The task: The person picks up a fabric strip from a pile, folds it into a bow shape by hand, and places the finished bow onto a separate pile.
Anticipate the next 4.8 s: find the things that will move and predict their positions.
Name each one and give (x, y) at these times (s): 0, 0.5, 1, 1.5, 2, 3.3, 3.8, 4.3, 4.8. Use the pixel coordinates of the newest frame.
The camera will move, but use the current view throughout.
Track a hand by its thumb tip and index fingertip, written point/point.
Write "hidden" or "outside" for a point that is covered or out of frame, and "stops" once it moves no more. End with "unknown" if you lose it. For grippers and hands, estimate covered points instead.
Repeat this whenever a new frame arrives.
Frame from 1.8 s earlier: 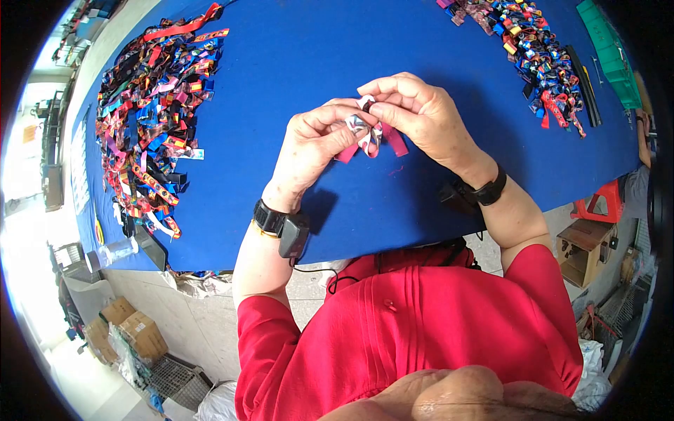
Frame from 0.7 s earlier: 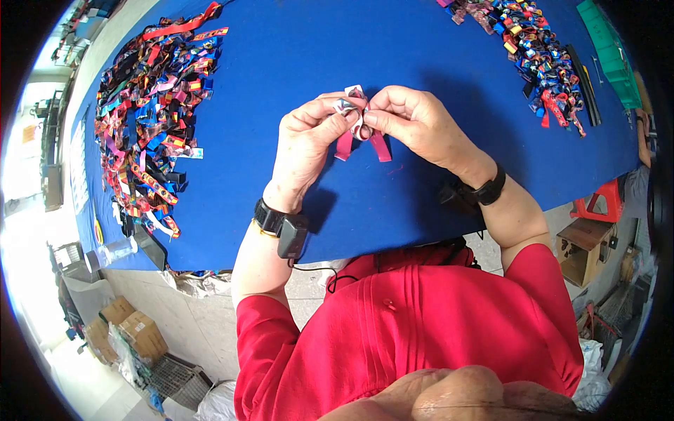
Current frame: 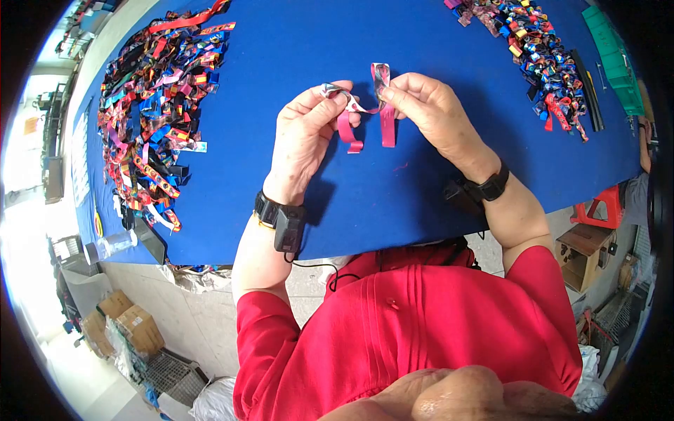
pink camouflage fabric strip: (366, 108) (369, 110) (360, 110) (367, 119) (371, 122) (363, 113) (373, 122) (384, 123) (383, 121)
left hand: (336, 96)/(347, 85) (344, 98)/(356, 93) (351, 107)/(343, 105) (369, 124)/(368, 115) (373, 121)/(369, 117) (367, 118)/(350, 118) (374, 138)/(354, 132) (382, 139)/(365, 133) (383, 137)/(366, 131)
right hand: (386, 92)/(380, 99) (383, 95)/(382, 100) (377, 119)/(380, 121) (380, 127)/(383, 129) (385, 107)/(389, 111) (385, 130)/(387, 124) (392, 133)/(389, 116) (397, 135)/(392, 118) (394, 135)/(389, 107)

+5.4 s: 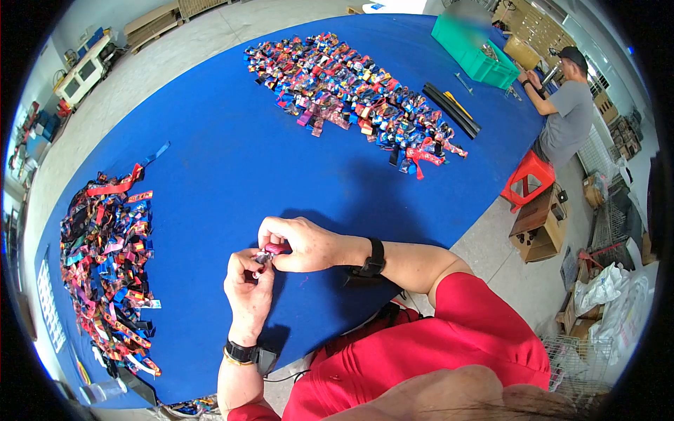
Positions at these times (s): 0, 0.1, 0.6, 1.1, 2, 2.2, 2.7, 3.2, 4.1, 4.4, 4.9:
left hand: (269, 262)/(258, 267) (269, 262)/(257, 267) (268, 261)/(255, 269) (265, 262)/(252, 268) (258, 259)/(248, 265) (262, 260)/(249, 264) (257, 261)/(242, 265) (255, 260)/(245, 267) (267, 266)/(260, 273) (271, 271)/(265, 278) (263, 267)/(260, 275)
right hand: (279, 260)/(270, 244) (278, 260)/(270, 244) (274, 260)/(269, 244) (270, 263)/(269, 245) (262, 255)/(272, 252) (264, 257)/(269, 253) (264, 258)/(264, 257) (259, 245)/(268, 261) (270, 254)/(269, 257) (272, 250)/(274, 257) (267, 235)/(270, 238)

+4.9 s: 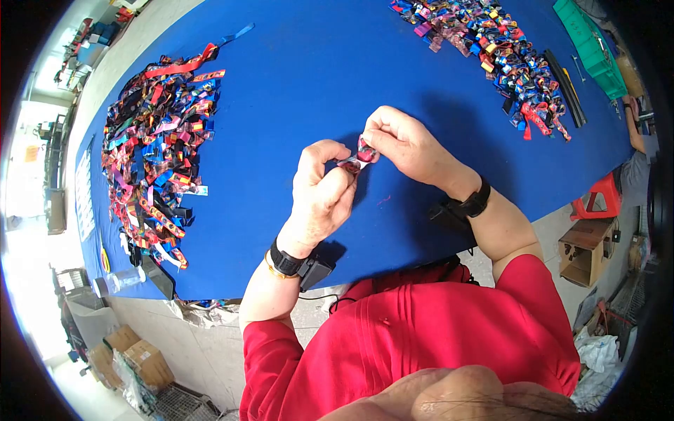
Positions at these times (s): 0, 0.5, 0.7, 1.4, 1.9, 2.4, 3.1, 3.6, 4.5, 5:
pink camouflage fabric strip: (359, 158) (351, 137) (351, 134) (351, 156) (347, 158) (358, 171) (362, 173) (364, 173) (353, 158) (347, 146)
left hand: (351, 172)/(347, 180) (349, 160)/(344, 148) (343, 156)/(349, 139) (349, 157)/(348, 148) (345, 158)/(348, 151) (356, 166)/(358, 168) (361, 173)/(359, 175) (362, 172)/(359, 176) (354, 166)/(349, 151) (331, 145)/(349, 144)
right hand: (366, 135)/(367, 141) (368, 126)/(372, 127) (367, 127)/(370, 128) (362, 138)/(362, 139) (361, 147)/(358, 145) (363, 154)/(367, 149) (369, 157)/(369, 156) (369, 160)/(368, 158) (364, 151)/(365, 148) (363, 135)/(362, 139)

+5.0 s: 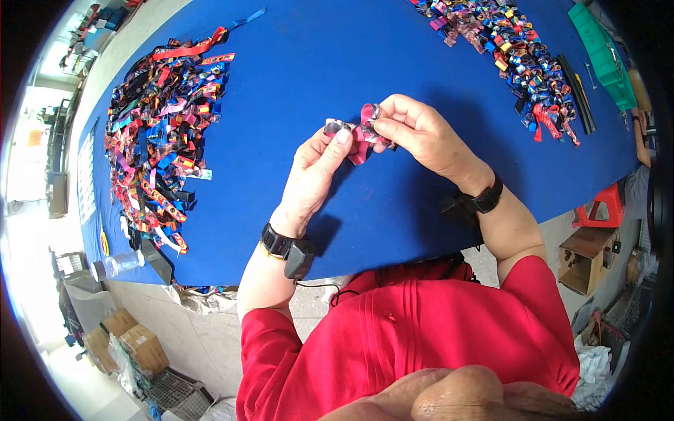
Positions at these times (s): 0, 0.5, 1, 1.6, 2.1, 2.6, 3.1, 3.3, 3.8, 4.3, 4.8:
pink camouflage fabric strip: (359, 134) (358, 139) (355, 135) (356, 135) (363, 121) (348, 138) (365, 143) (369, 148) (377, 158) stops
left hand: (342, 131)/(361, 131) (344, 133)/(350, 138) (337, 130)/(341, 133) (333, 133)/(336, 130) (344, 136)/(343, 120) (351, 142)/(358, 120) (347, 138)/(365, 140) (352, 140)/(369, 148) (367, 152)/(378, 155) stops
right hand: (376, 123)/(375, 128) (372, 131)/(367, 132) (371, 126)/(368, 131) (374, 121)/(370, 128) (379, 119)/(374, 117) (382, 123)/(363, 122) (387, 111)/(379, 108) (373, 128)/(370, 128) (373, 138)/(375, 135) (373, 141)/(379, 137) (375, 135)/(379, 133)

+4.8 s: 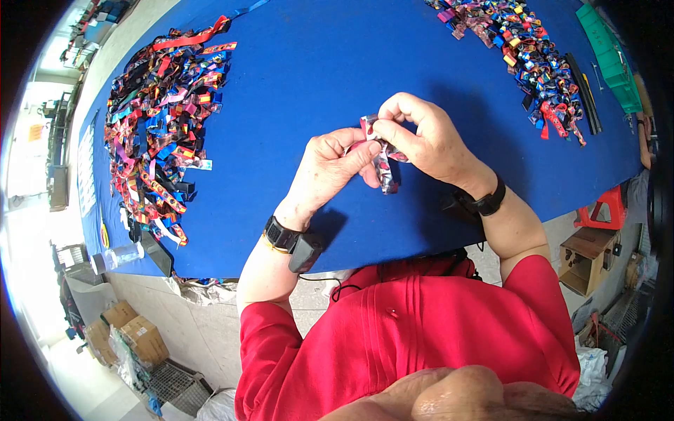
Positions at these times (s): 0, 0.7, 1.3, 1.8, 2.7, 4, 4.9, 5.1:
pink camouflage fabric strip: (381, 152) (374, 140) (373, 128) (364, 121) (371, 114) (366, 128) stops
left hand: (375, 146)/(382, 146) (369, 139)/(372, 140) (353, 127)/(368, 133) (352, 125)/(357, 126) (350, 125)/(365, 122) (368, 141)/(368, 131) (368, 140)/(366, 138) (369, 141)/(367, 138)
right hand: (382, 126)/(385, 124) (380, 124)/(383, 122) (384, 127)/(385, 129) (381, 120)/(379, 111) (382, 113)/(383, 115) (382, 130)/(383, 131) stops

